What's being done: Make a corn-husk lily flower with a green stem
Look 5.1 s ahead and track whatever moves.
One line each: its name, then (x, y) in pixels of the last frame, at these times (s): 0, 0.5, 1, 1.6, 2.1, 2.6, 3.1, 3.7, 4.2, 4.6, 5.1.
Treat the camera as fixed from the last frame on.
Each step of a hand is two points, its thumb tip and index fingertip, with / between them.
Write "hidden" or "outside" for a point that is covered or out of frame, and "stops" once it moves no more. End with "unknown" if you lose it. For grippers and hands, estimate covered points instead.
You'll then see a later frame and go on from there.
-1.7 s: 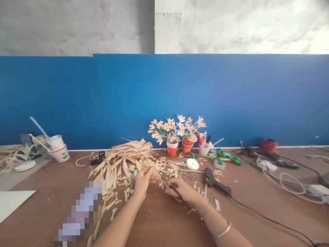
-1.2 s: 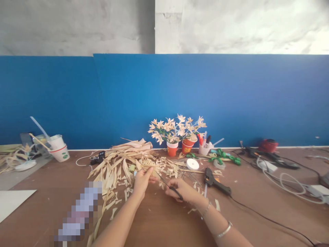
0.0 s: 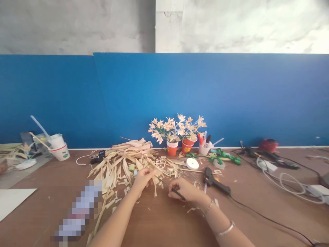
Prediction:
black-handled scissors: (172, 189) (171, 190) (171, 191) (172, 189) (173, 187) (173, 187) (172, 186) (172, 187) (174, 174) (173, 176) (172, 177)
piece of dried corn husk: (154, 172) (154, 172) (155, 173) (154, 172) (154, 171) (153, 170) (151, 168) (153, 171) (157, 175) (161, 177) (152, 169)
left hand: (156, 170)/(153, 176) (154, 169)/(152, 174) (155, 170)/(154, 174) (154, 169)/(153, 172) (154, 168)/(153, 170) (155, 169)/(153, 171) (156, 169)/(155, 171) (154, 170)/(153, 168) (156, 171)/(155, 171) (161, 175)/(158, 176) (152, 169)/(151, 169)
right hand: (170, 196)/(172, 197) (169, 197)/(171, 198) (170, 198)/(170, 199) (169, 196)/(171, 197) (168, 193)/(172, 194) (168, 192)/(171, 193) (167, 190)/(171, 192) (167, 192)/(170, 193) (167, 179)/(170, 174) (165, 180)/(169, 175) (167, 182)/(168, 177)

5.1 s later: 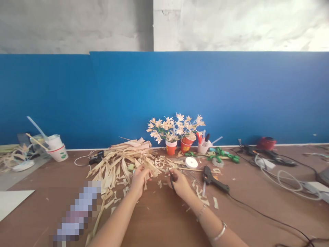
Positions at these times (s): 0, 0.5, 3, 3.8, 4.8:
black-handled scissors: (171, 176) (172, 175) (152, 187) (159, 175) (168, 178)
piece of dried corn husk: (151, 169) (159, 178) (143, 173) (144, 170) (153, 172)
left hand: (151, 169)/(150, 168) (163, 178)/(163, 175) (139, 167)/(143, 174) (141, 163)/(140, 163) (152, 166)/(150, 175)
right hand: (166, 181)/(167, 176) (164, 178)/(167, 173) (148, 189)/(148, 190) (151, 175)/(154, 174) (159, 180)/(161, 179)

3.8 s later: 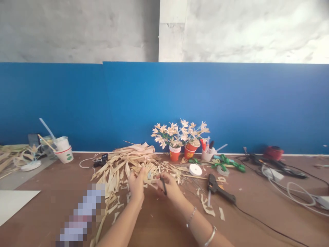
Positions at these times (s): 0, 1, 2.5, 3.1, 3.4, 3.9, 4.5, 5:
black-handled scissors: (162, 181) (172, 185) (165, 190) (167, 190) (168, 191) (169, 193) (169, 195) (168, 196)
piece of dried corn husk: (148, 176) (156, 177) (153, 177) (154, 179) (153, 179) (153, 181) stops
left hand: (145, 168)/(143, 168) (156, 172)/(154, 181) (152, 168)/(152, 173) (153, 169)/(152, 173) (153, 169)/(152, 173) (155, 171)/(153, 173) (155, 171)/(151, 176) (154, 170)/(151, 175)
right hand: (155, 181)/(157, 180) (163, 186)/(165, 185) (157, 194)/(161, 197) (162, 196)/(165, 199) (163, 197)/(166, 200) (165, 200)/(169, 203) (165, 202)/(169, 205) (163, 204)/(166, 204)

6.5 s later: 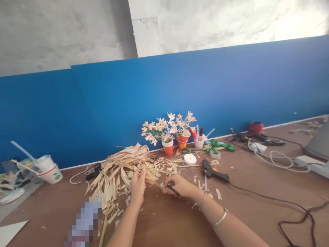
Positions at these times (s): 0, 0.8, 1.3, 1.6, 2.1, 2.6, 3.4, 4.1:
left hand: (146, 167)/(145, 172) (147, 169)/(146, 175) (150, 169)/(149, 175) (149, 169)/(149, 174) (148, 169)/(148, 172) (149, 169)/(148, 172) (148, 170)/(147, 172) (153, 172)/(153, 174)

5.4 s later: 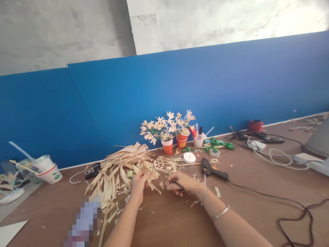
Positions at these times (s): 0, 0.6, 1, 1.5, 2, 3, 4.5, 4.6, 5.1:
black-handled scissors: (170, 181) (168, 177) (171, 172) (169, 172) (162, 185) (163, 183) (169, 188) stops
piece of dried corn husk: (152, 178) (156, 180) (153, 178) (160, 181) (150, 176) stops
left hand: (151, 172)/(150, 175) (156, 172)/(155, 174) (152, 170)/(150, 173) (158, 171)/(158, 179) (146, 168)/(147, 176) (147, 168)/(147, 175) (151, 171)/(150, 176) stops
right hand: (166, 188)/(168, 187) (161, 184)/(163, 176) (165, 179)/(166, 172) (162, 178)/(164, 172) (156, 193)/(160, 192) (157, 189)/(164, 192) (165, 197)/(170, 197) stops

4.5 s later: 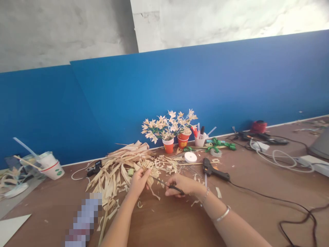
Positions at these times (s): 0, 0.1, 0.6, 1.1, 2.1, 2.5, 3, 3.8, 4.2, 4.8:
black-handled scissors: (169, 187) (169, 187) (169, 187) (169, 188) (169, 187) (168, 186) (167, 185) (167, 183) (169, 184) (170, 174)
piece of dried corn husk: (153, 176) (153, 176) (152, 176) (152, 175) (150, 175) (150, 174) (150, 173) (154, 174) (153, 175) (162, 184)
left hand: (151, 169)/(150, 175) (152, 170)/(150, 175) (150, 169)/(148, 176) (150, 169)/(148, 175) (148, 167)/(147, 173) (146, 165)/(145, 171) (147, 166)/(146, 171) (150, 167)/(151, 170) (150, 168)/(146, 170) (162, 176)/(160, 177)
right hand: (166, 195)/(170, 196) (166, 196)/(170, 196) (166, 197)/(169, 197) (166, 199)/(170, 197) (164, 196)/(169, 195) (163, 194)/(167, 194) (162, 192)/(167, 192) (162, 191)/(166, 190) (164, 190)/(167, 190) (164, 179)/(165, 172)

